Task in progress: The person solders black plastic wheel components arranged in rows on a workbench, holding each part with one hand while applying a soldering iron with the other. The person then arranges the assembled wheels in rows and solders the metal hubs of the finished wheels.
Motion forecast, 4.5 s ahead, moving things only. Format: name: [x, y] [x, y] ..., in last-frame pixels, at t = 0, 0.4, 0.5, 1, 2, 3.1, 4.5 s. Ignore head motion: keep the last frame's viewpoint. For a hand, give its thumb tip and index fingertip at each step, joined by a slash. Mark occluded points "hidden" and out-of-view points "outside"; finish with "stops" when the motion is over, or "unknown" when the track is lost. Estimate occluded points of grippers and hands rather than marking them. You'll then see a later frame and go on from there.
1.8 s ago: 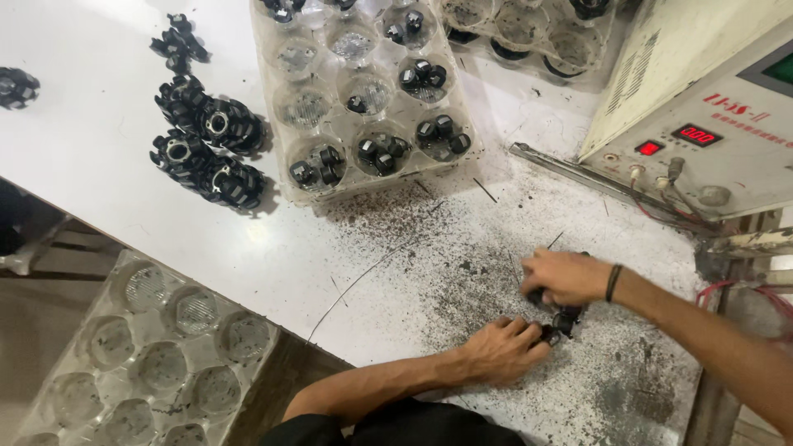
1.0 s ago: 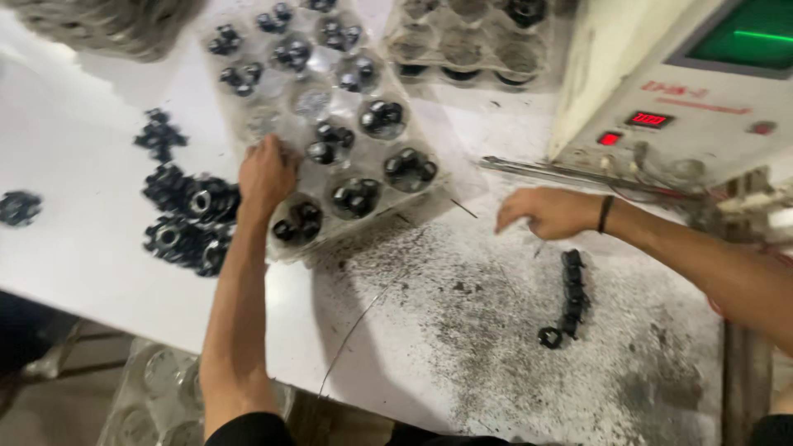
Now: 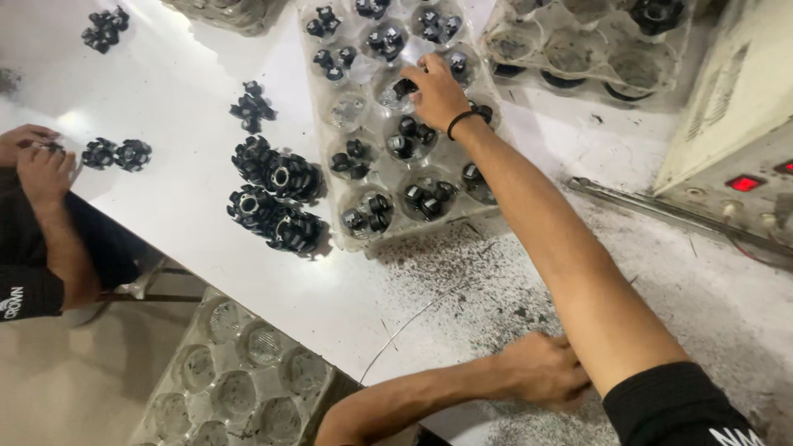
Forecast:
clear plastic tray of small black parts: [396, 99] [396, 99] [396, 99] [396, 99] [408, 108] [380, 62] [380, 62]
bunch of small black plastic parts: [391, 177] [317, 99] [319, 106] [345, 127] [353, 124] hidden hidden
left hand: [584, 383]/[588, 366] [356, 74]/[335, 59] [349, 72]/[330, 53] [361, 120]/[354, 104] [419, 217]/[467, 206] [305, 168]/[274, 154] outside/[563, 424]
right hand: [403, 92]/[390, 65] [441, 142]/[427, 123] [457, 172]/[447, 152] [491, 234]/[500, 188] [502, 237]/[523, 193] [492, 220]/[510, 178] outside

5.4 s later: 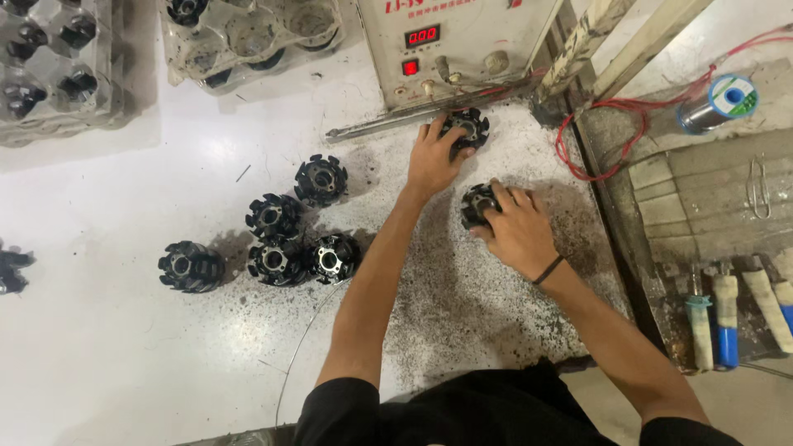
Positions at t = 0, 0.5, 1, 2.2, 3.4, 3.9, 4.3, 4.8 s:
black wheel with metal hub: [465, 129] [470, 146] stops
black wheel with metal hub: [321, 178] [321, 178] [414, 228] [497, 242] stops
black wheel with metal hub: hidden hidden [359, 227] [441, 271] [511, 298] [512, 287] stops
black wheel with metal hub: hidden hidden hidden [369, 224] [524, 362] [529, 339] stops
black wheel with metal hub: [332, 258] [332, 258] [332, 258] [332, 258] [332, 258] [346, 270] [411, 276] [418, 205]
black wheel with metal hub: hidden hidden hidden hidden hidden hidden [349, 272] [383, 270]
left hand: [487, 146]/[479, 122] [451, 180]/[435, 136] [441, 261]/[421, 246] [459, 293]/[442, 265] [506, 334]/[507, 307] [382, 282]/[354, 273] [404, 308]/[403, 288] [401, 296]/[391, 274]
right hand: [469, 228]/[486, 212] [481, 242]/[495, 209] [478, 231]/[484, 209] [499, 275]/[504, 253] [517, 382]/[524, 352] [511, 348]/[530, 332] [455, 320]/[457, 299] [400, 233]/[417, 211]

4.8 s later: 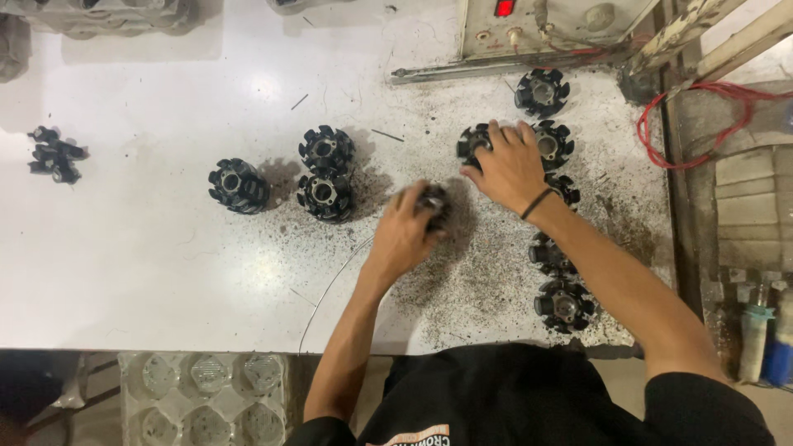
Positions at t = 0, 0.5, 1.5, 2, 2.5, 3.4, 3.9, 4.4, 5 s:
black wheel with metal hub: [478, 145] [481, 178] [492, 148] stops
black wheel with metal hub: [430, 207] [474, 118] [489, 102] stops
black wheel with metal hub: [325, 193] [325, 193] [332, 189] [489, 241] [493, 217] [500, 207] [496, 209] [497, 206] [494, 202]
black wheel with metal hub: hidden hidden hidden [334, 208] [334, 208] [334, 208] [433, 252] [497, 261] [500, 257]
left hand: [444, 237]/[437, 212] [492, 131]/[490, 100] [359, 177]/[318, 169] [478, 255]/[489, 242] [513, 110]/[515, 77] [439, 180]/[421, 151] [454, 263]/[434, 246] [483, 233]/[488, 207] [383, 218]/[359, 210]
right hand: [455, 171]/[477, 151] [471, 204]/[480, 174] [483, 180]/[496, 153] [493, 212]/[490, 185] [481, 244]/[494, 221] [495, 253]/[511, 217] [492, 239]/[499, 216] [488, 292]/[503, 266] [494, 286]/[504, 258]

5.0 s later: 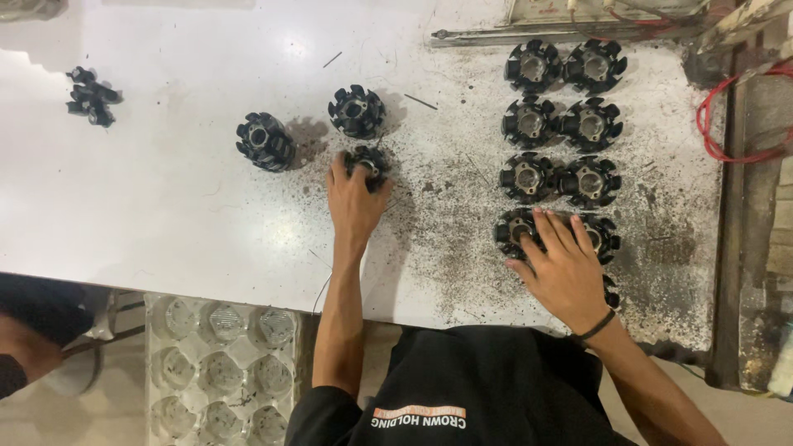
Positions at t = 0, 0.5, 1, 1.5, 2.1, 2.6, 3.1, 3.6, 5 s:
black wheel with metal hub: [365, 167] [509, 295] [517, 283] [511, 293] stops
black wheel with metal hub: [356, 110] [356, 110] [356, 110] [353, 101] [435, 143] [456, 102] [456, 149] [462, 117] [470, 141]
black wheel with metal hub: hidden hidden hidden hidden [358, 109] [376, 118] [451, 81] [460, 66] [470, 90]
black wheel with metal hub: [263, 140] [263, 140] [263, 140] [263, 140] [263, 140] [263, 140] [263, 140] [263, 140] [466, 199]
left hand: [399, 181]/[375, 170] [501, 275]/[503, 252] [414, 151]/[395, 125] [375, 101]/[355, 84] [443, 170]/[444, 139] [408, 136]/[397, 108] [468, 98]/[469, 63] [483, 82]/[482, 50] [374, 170]/[346, 154]
right hand: [510, 264]/[524, 236] [506, 316]/[516, 292] [509, 302]/[523, 276] [500, 278]/[512, 254] [477, 205]/[485, 180] [454, 130]/[459, 107] [437, 175]/[456, 151] [430, 135]/[457, 112] [459, 228]/[471, 202]

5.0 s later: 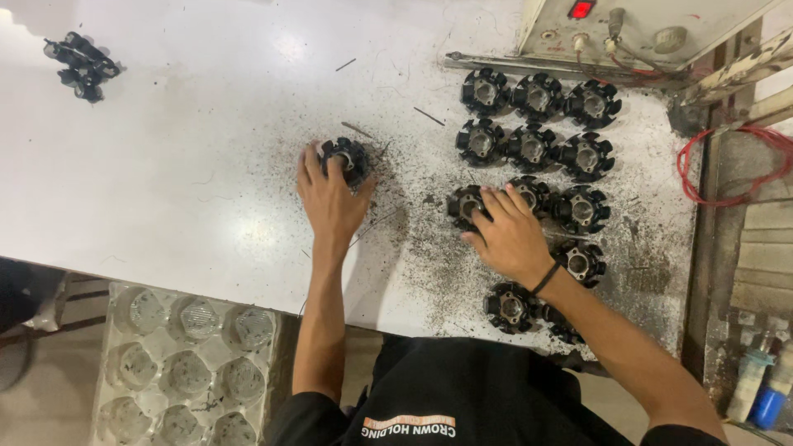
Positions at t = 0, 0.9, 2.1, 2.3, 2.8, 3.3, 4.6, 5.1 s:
black wheel with metal hub: [470, 208] [465, 195] [463, 199] [461, 203] [453, 200] stops
black wheel with metal hub: [342, 161] [454, 251] [459, 252] [459, 252] [456, 254] hidden [447, 250] [447, 250]
black wheel with metal hub: hidden [359, 179] [449, 302] [439, 304] stops
soldering iron with teal collar: hidden [738, 381] [738, 381] [738, 381] [738, 381] [738, 381] [672, 413] [524, 311]
thin solder wire: [345, 266] [345, 266] [345, 266] [345, 266] [345, 266] [345, 266] [377, 284] [369, 282]
left hand: [382, 168]/[356, 149] [384, 198]/[363, 186] [461, 214]/[466, 197] [459, 222]/[463, 203] [453, 256]/[455, 237] [497, 231]/[479, 179] [407, 237]/[409, 232] [526, 338]/[533, 335]
right hand: [461, 236]/[473, 212] [453, 279]/[459, 252] [447, 332]/[462, 316] [519, 425]/[526, 409] [563, 443]/[531, 425] [575, 301]/[584, 296] [656, 414]/[676, 424] [524, 348]/[539, 331]

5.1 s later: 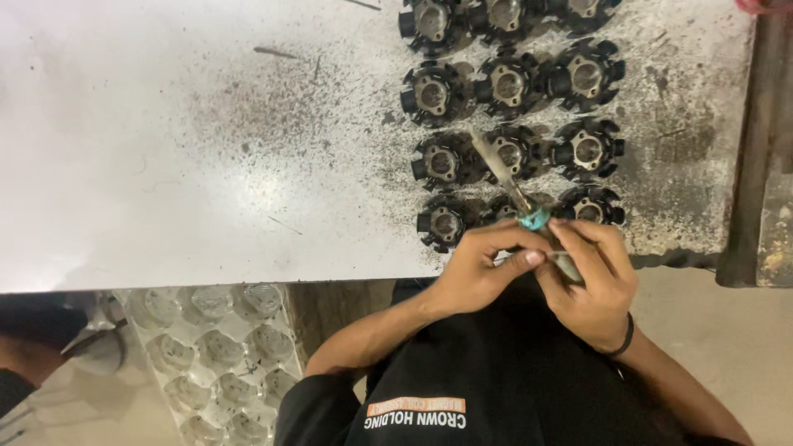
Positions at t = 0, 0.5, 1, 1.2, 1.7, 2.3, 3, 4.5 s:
soldering iron with teal collar: [535, 221] [528, 211] [503, 247] [495, 244] [489, 243] [489, 243] [494, 245] [501, 189]
left hand: [541, 253]/[551, 247] [457, 236]/[469, 226] [403, 215]/[406, 203] [402, 221]/[405, 206] [397, 224]/[408, 207] [400, 222]/[412, 205] [406, 222]/[412, 207] [388, 166]/[402, 141]
right hand: [544, 261]/[558, 240] [568, 248]/[542, 204] [511, 251]/[508, 232] [500, 247]/[500, 227] [495, 248]/[497, 227] [493, 249]/[496, 229] [494, 253]/[492, 228] [511, 193]/[505, 176]

